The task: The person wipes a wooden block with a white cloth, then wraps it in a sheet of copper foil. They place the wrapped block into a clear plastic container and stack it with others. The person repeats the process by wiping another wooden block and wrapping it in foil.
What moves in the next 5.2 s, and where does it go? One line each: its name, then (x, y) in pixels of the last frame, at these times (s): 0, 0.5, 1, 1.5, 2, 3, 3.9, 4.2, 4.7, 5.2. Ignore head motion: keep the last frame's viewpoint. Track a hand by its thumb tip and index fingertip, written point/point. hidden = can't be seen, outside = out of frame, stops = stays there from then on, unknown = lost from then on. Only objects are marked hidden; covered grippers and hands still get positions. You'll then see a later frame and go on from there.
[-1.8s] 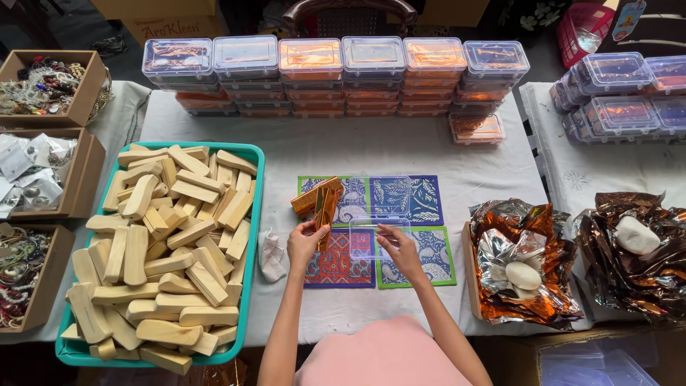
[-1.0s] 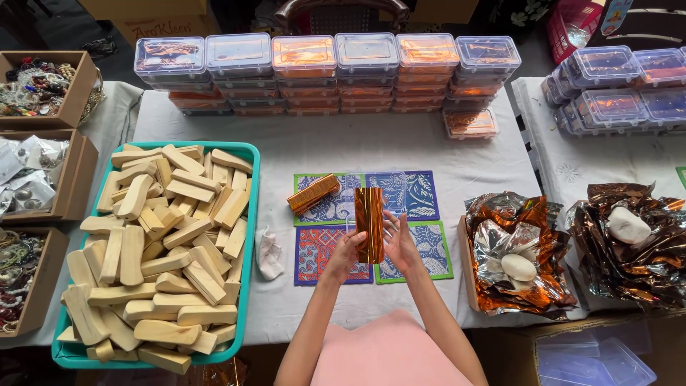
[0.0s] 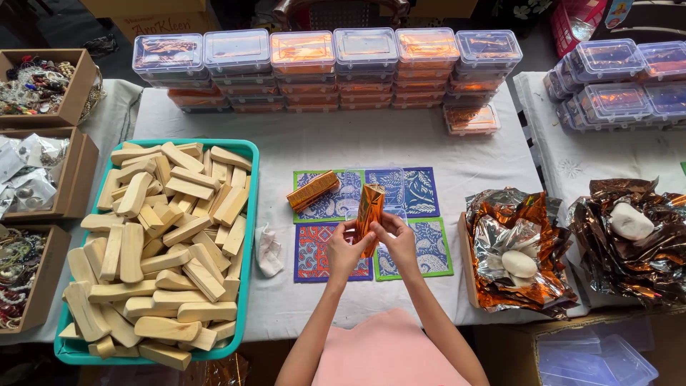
copper foil-wrapped block: (370, 219) (370, 215) (384, 196) (369, 229) (373, 234) stops
copper foil-wrapped block: (313, 190) (313, 190) (313, 190) (313, 190) (313, 190) (313, 190) (323, 188) (369, 220) (367, 225) (358, 221)
clear plastic container with hinged lid: (390, 223) (390, 223) (390, 223) (370, 229) (373, 232) (377, 231) stops
left hand: (374, 233)/(358, 224) (378, 233)/(360, 227) (362, 238)/(360, 217) (360, 251)/(360, 245) (367, 242)/(363, 227) (339, 214)/(335, 207) (328, 195)/(305, 180) (361, 226)/(352, 207) (360, 229)/(349, 212) (362, 224)/(339, 209)
right hand: (374, 225)/(377, 212) (368, 228)/(382, 209) (391, 207)/(397, 182) (380, 238)/(370, 219) (380, 243)/(369, 226) (395, 222)/(390, 213) (391, 247)/(401, 228) (391, 211)/(367, 200) (381, 215)/(368, 211) (369, 222)/(369, 210)

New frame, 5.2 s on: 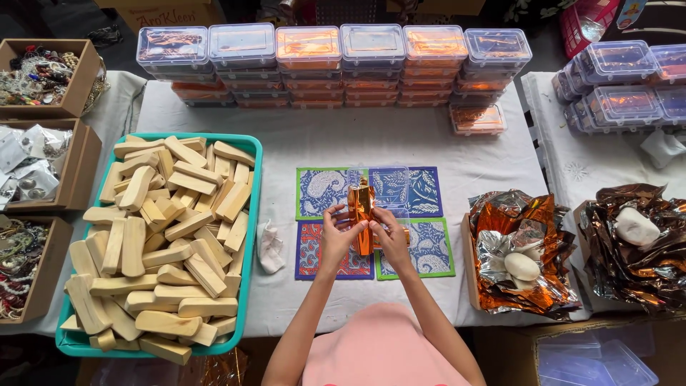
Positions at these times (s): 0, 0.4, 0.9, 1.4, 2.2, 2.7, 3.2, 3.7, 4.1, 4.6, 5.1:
copper foil-wrapped block: (361, 219) (359, 218) (378, 225) (378, 219) (376, 217) (376, 217) (376, 217) hidden hidden hidden hidden
clear plastic container with hinged lid: (384, 228) (384, 228) (384, 228) (384, 228) (381, 223) (377, 223) (376, 215) (372, 215) stops
left hand: (365, 223)/(342, 206) (364, 226)/(344, 213) (366, 236)/(374, 211) (372, 225)/(367, 213) (346, 208)/(341, 205) (340, 194)/(343, 193) (355, 205)/(351, 195) (374, 220)/(368, 200) (379, 243)/(370, 203) (371, 248)/(371, 206) (369, 245)/(371, 206)
right hand: (373, 220)/(372, 208) (364, 234)/(365, 210) (389, 235)/(377, 214) (390, 222)/(381, 210) (410, 204)/(414, 193) (406, 202)/(402, 192) (394, 204)/(397, 190) (382, 215)/(377, 197) (370, 230)/(377, 196) (390, 256)/(375, 201) (384, 249)/(374, 202)

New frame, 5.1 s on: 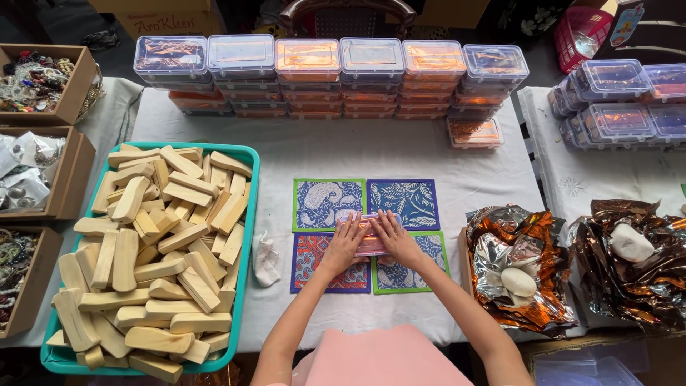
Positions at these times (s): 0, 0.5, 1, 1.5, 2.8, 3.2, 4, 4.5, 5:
white cloth: (265, 261) (265, 261) (265, 261) (262, 264) (393, 268) (379, 265) (381, 239) (382, 231) (365, 245)
left hand: (366, 261)/(369, 222) (367, 262)/(368, 224) (322, 264)/(307, 246) (286, 266)/(285, 261) (394, 283)/(388, 280) (374, 257)/(355, 243) (359, 267)/(347, 243) (359, 258)/(338, 229) (355, 260)/(335, 229)
right hand: (381, 265)/(372, 218) (394, 262)/(371, 219) (400, 264)/(386, 236) (386, 270)/(388, 253) (405, 244)/(396, 229) (398, 249)/(381, 232) (363, 249)/(384, 216) (365, 245)/(364, 221) (350, 256)/(351, 231)

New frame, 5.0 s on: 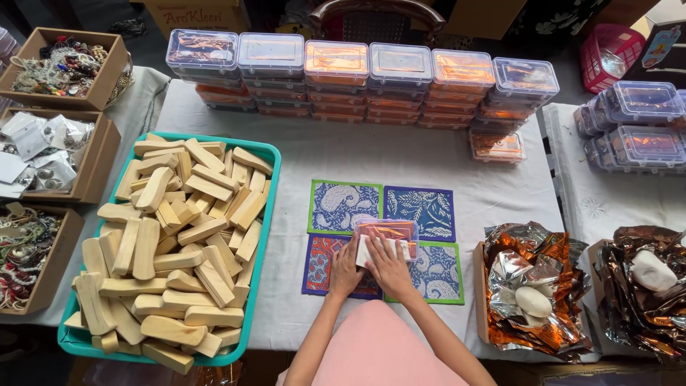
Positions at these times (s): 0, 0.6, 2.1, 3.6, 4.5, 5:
white cloth: (382, 251) (376, 244) (379, 247) (396, 253) (282, 252) (277, 243)
left hand: (370, 264)/(352, 232) (368, 260)/(358, 234) (370, 262)/(353, 233) (373, 263)/(352, 234) (298, 267)/(291, 256) (364, 249)/(356, 242)
right hand: (365, 260)/(368, 235) (360, 253)/(364, 229) (364, 258)/(364, 235) (384, 264)/(384, 244) (400, 262)/(407, 250) (417, 254)/(415, 251)

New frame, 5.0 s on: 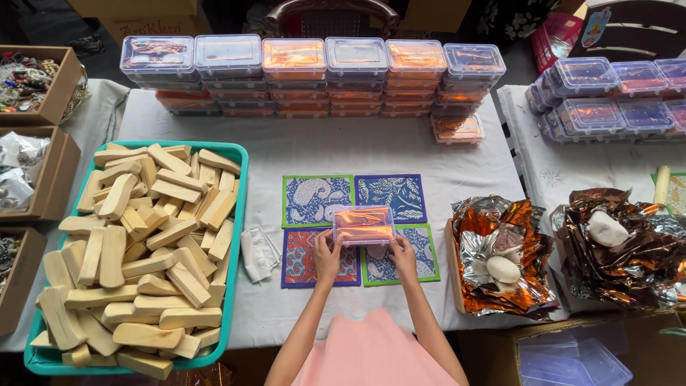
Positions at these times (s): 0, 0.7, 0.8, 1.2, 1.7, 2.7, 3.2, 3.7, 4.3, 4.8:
clear plastic container with hinged lid: (363, 225) (416, 206) (433, 198) (491, 143) (482, 106) (478, 95) (470, 102) stops
white cloth: (258, 253) (258, 253) (258, 253) (258, 253) (258, 253) (258, 253) (258, 253) (258, 253) (288, 238) (370, 230)
left hand: (340, 236)/(332, 231) (383, 223)/(373, 215) (399, 214)/(388, 207) (415, 221)/(403, 205) (399, 229)/(390, 211) (401, 228)/(392, 212) (400, 233)/(391, 217) (397, 260)/(394, 242) (307, 238)/(295, 232) (351, 229)/(352, 232)
right hand: (393, 237)/(391, 234) (420, 233)/(419, 216) (432, 227)/(434, 211) (484, 171)/(488, 158) (478, 129)/(480, 121) (473, 116)/(473, 109) (459, 138)/(465, 112) (437, 221)/(427, 200) (400, 259)/(399, 241) (382, 221)/(375, 217)

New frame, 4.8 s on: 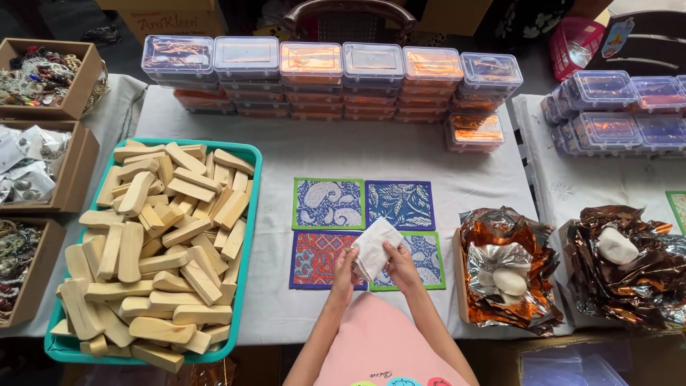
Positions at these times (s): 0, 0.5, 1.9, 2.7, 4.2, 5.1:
white cloth: (375, 248) (390, 257) (402, 274) (386, 262) (381, 270) (359, 245)
pale wooden block: (233, 208) (233, 208) (255, 198) (356, 223) stops
pale wooden block: hidden hidden (246, 194) (354, 243) (354, 243) hidden
left hand: (354, 248)/(356, 250) (398, 282)/(399, 270) (260, 206)/(244, 199) (377, 270)/(374, 259) (370, 259)/(366, 257) (348, 245)/(340, 232)
right hand: (387, 241)/(381, 236) (404, 241)/(381, 230) (422, 253)/(398, 241) (404, 253)/(381, 245) (403, 255)/(397, 256) (379, 245)/(394, 227)

